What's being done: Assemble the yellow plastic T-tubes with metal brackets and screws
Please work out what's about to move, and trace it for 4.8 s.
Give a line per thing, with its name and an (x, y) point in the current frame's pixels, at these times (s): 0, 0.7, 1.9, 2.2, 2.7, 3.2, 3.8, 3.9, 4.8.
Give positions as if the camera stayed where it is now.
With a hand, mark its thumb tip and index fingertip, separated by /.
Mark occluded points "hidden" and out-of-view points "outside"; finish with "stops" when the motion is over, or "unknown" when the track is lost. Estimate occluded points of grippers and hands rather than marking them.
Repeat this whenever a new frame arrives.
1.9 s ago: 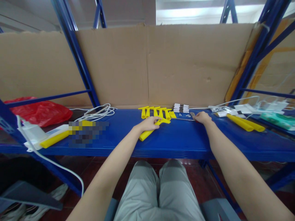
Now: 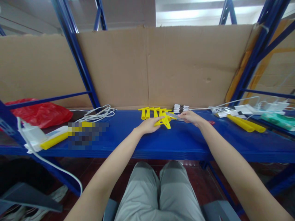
flat metal bracket strip: (173, 116) (171, 118) (169, 123) (169, 121) (169, 122) (171, 124) (167, 122) stops
left hand: (159, 126)/(164, 117) (158, 124)/(161, 117) (160, 125)/(166, 119) (160, 126)/(166, 120) (161, 126)/(168, 121) (162, 127)/(169, 122) (160, 126)/(166, 121) stops
right hand: (176, 116)/(182, 118) (177, 123)/(176, 124) (170, 127)/(174, 129) (169, 125)/(174, 126) (167, 126)/(174, 127) (169, 117)/(172, 120) (178, 114)/(177, 117) (180, 115)/(178, 117) (177, 116)/(177, 117)

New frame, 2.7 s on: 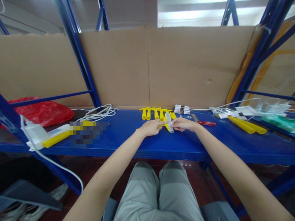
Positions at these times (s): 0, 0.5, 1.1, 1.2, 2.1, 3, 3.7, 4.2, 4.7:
yellow plastic clamp plate: (174, 115) (174, 115) (174, 115) (174, 115) (173, 116) (178, 111) (167, 121) (164, 120) (163, 121)
right hand: (168, 127)/(174, 127) (170, 118)/(172, 121) (178, 115)/(177, 117) (180, 116)/(179, 117) (177, 116)/(178, 118) (184, 108)/(183, 110) (165, 116)/(163, 113) (165, 117)/(162, 116) (163, 121)/(163, 124)

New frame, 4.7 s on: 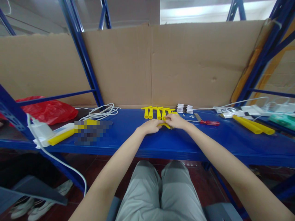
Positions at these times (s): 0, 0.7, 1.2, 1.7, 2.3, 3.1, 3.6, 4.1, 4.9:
yellow plastic clamp plate: (166, 120) (166, 122) (168, 124) (169, 122) (169, 121) (167, 122) (170, 121) (173, 116) (173, 116)
right hand: (166, 120)/(166, 123) (166, 122)/(167, 125) (169, 120)/(164, 122) (169, 120)/(169, 121) (169, 120)/(170, 120) (164, 123)/(167, 120) (169, 119)/(168, 118) (167, 120)/(172, 119) (166, 120)/(171, 121)

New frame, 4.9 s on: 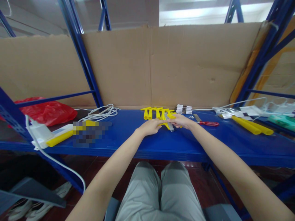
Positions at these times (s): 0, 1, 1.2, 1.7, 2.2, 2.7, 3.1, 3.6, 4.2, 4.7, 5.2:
yellow plastic T-tube handle: (164, 124) (166, 125) (165, 124) (163, 124) (163, 127) (162, 128) stops
yellow plastic clamp plate: (172, 117) (176, 118) (178, 117) (177, 116) (177, 122) (177, 128) (179, 125) (177, 128) (177, 128) (177, 126) (180, 125)
left hand: (162, 126)/(167, 121) (163, 126)/(169, 122) (162, 126)/(168, 121) (161, 126)/(166, 119) (161, 129)/(166, 125) (160, 131)/(166, 128) (160, 131)/(164, 129) (161, 131)/(164, 129) (161, 131)/(168, 128) stops
right hand: (165, 121)/(171, 121) (169, 112)/(171, 117) (175, 112)/(174, 115) (173, 113)/(174, 113) (173, 122)/(177, 124) (169, 130)/(176, 129) (171, 126)/(176, 126) (170, 129)/(175, 130) (170, 130)/(172, 129) (171, 127)/(175, 128) (171, 124)/(174, 124)

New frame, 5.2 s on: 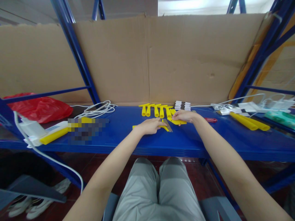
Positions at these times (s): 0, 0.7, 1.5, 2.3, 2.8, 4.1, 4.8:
flat metal bracket strip: (168, 125) (168, 126) hidden hidden (175, 126) (174, 124) (173, 125)
yellow plastic clamp plate: (178, 122) (170, 123) (166, 124) (167, 125) (171, 123) stops
left hand: (160, 128)/(167, 126) (159, 128)/(163, 121) (159, 128)/(163, 121) (159, 127)/(163, 126) (163, 124)/(166, 125) (163, 124)/(169, 120) (163, 125)/(169, 122)
right hand: (170, 121)/(173, 120) (167, 119)/(169, 118) (166, 120)/(167, 120) (165, 120)/(169, 120) (166, 117)/(170, 117) (166, 113)/(170, 115) (186, 114)/(181, 113)

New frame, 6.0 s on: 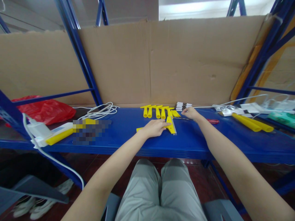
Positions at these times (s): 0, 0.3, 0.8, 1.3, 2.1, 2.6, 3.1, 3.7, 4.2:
yellow plastic T-tube handle: (166, 126) (166, 125) (166, 125) (166, 125) (163, 122) (163, 121) (154, 107) (148, 118) (152, 123)
flat metal bracket strip: (174, 127) (174, 125) (174, 125) (174, 126) hidden hidden hidden (148, 99) hidden
yellow plastic clamp plate: (171, 125) (170, 124) (170, 124) (170, 125) (167, 120) (167, 120) (160, 112) (151, 102) (156, 108)
small metal screw: (182, 112) (170, 115) (167, 117) (167, 117) hidden hidden hidden hidden hidden
left hand: (165, 128)/(170, 124) (164, 126)/(170, 122) (164, 126)/(170, 122) (164, 126)/(170, 121) (163, 123)/(166, 121) (161, 123)/(163, 115) (159, 112)/(161, 107) (156, 108)/(153, 106) (158, 113)/(158, 111)
right hand: (180, 113)/(180, 114) (170, 115)/(170, 116) (168, 117)/(168, 118) (168, 118)/(167, 118) (166, 122)/(164, 120) (165, 120)/(165, 119) (178, 108)/(176, 109) (193, 115)/(190, 113) (191, 115)/(188, 115)

